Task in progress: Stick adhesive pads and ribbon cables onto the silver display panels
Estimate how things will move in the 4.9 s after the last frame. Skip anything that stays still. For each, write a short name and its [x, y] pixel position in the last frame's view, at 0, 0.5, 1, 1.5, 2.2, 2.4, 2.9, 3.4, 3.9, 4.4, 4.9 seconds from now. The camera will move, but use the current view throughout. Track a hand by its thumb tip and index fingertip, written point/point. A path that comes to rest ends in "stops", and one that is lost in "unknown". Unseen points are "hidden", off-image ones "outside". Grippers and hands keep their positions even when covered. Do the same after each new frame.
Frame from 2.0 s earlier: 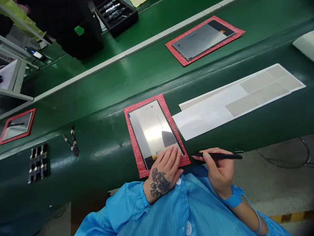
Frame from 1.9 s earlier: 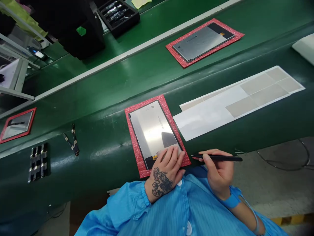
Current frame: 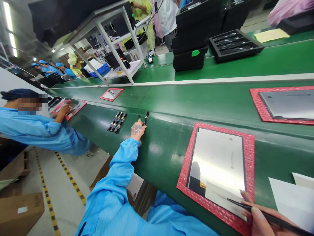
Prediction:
black tweezers: [279, 227] [275, 221] [273, 221] [283, 231] [240, 206] [236, 200] [220, 184] [215, 184] [213, 184] [211, 184] [239, 182]
black ribbon cable: hidden hidden hidden [143, 115] [220, 169] [223, 175] [221, 170] [218, 162] [216, 161] [216, 162] [212, 162]
left hand: [145, 126]/[144, 125] [144, 126]/[142, 127] [147, 126]/[145, 125] [142, 125]/[140, 126] [228, 190]/[225, 175] [223, 189]/[229, 173] [199, 189]/[205, 184] [196, 189]/[204, 190] [195, 189]/[204, 190] [198, 192]/[205, 190] [194, 189]/[202, 185]

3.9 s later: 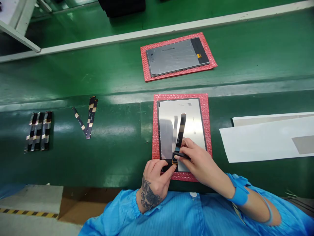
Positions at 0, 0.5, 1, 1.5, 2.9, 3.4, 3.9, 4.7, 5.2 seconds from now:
black tweezers: [182, 155] [180, 155] [200, 144] [229, 151] [313, 98] outside outside [296, 156] outside
silver display panel on red bubble wrap: [177, 56] [177, 56] [177, 56] [177, 56] [134, 60] outside [238, 210] [189, 158] [195, 145]
black ribbon cable: [181, 134] [180, 135] [177, 141] hidden hidden hidden hidden hidden hidden
left hand: [168, 170]/[175, 165] [170, 171]/[176, 164] [167, 171]/[173, 162] [160, 170]/[165, 160] [109, 51]/[111, 58] outside [234, 124]/[215, 107] [194, 116]/[188, 106] [221, 119]/[224, 112]
right hand: [177, 153]/[182, 163] [179, 153]/[181, 163] [194, 142]/[195, 139] [204, 150]/[203, 153] [277, 78]/[253, 95] outside outside [290, 149]/[262, 137] outside

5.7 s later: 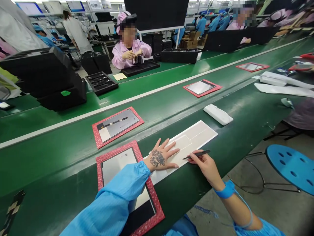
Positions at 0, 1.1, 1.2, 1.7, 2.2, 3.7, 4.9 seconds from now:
black tweezers: [197, 155] [196, 187] [201, 195] [175, 196] [167, 204] [170, 204] [172, 203]
gray adhesive pad: hidden [165, 180] [163, 202] [141, 216] [129, 225] [141, 211] [144, 210]
left hand: [179, 168]/[179, 149] [171, 148]/[179, 149] [170, 148]/[179, 149] [122, 213]/[123, 217] [117, 230]/[119, 235] [127, 221]/[127, 233] [126, 221]/outside
right hand: [190, 153]/[191, 155] [184, 185]/[183, 185] [188, 195]/[186, 195] [163, 200]/[167, 196] [153, 208]/[159, 200] [161, 203]/[161, 203] [162, 203]/[164, 201]

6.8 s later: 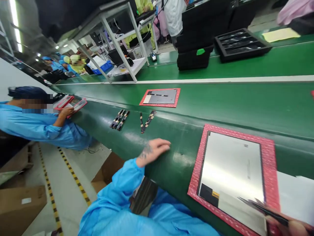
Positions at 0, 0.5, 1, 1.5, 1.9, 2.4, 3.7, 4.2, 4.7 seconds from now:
black tweezers: outside outside outside [276, 222] [237, 195] [263, 199] [223, 189] stops
black ribbon cable: hidden hidden [146, 117] [205, 153] [223, 176] [269, 186] [229, 172] stops
black ribbon cable: hidden hidden [147, 116] [202, 146] [223, 171] [144, 124] [154, 123] stops
left hand: [166, 149]/[170, 146] [144, 127]/[143, 126] [147, 125]/[142, 124] [202, 167]/[192, 166] [214, 181]/[212, 176] [145, 124]/[140, 127] [210, 199]/[216, 199] [211, 199]/[216, 199] [213, 206]/[217, 197]

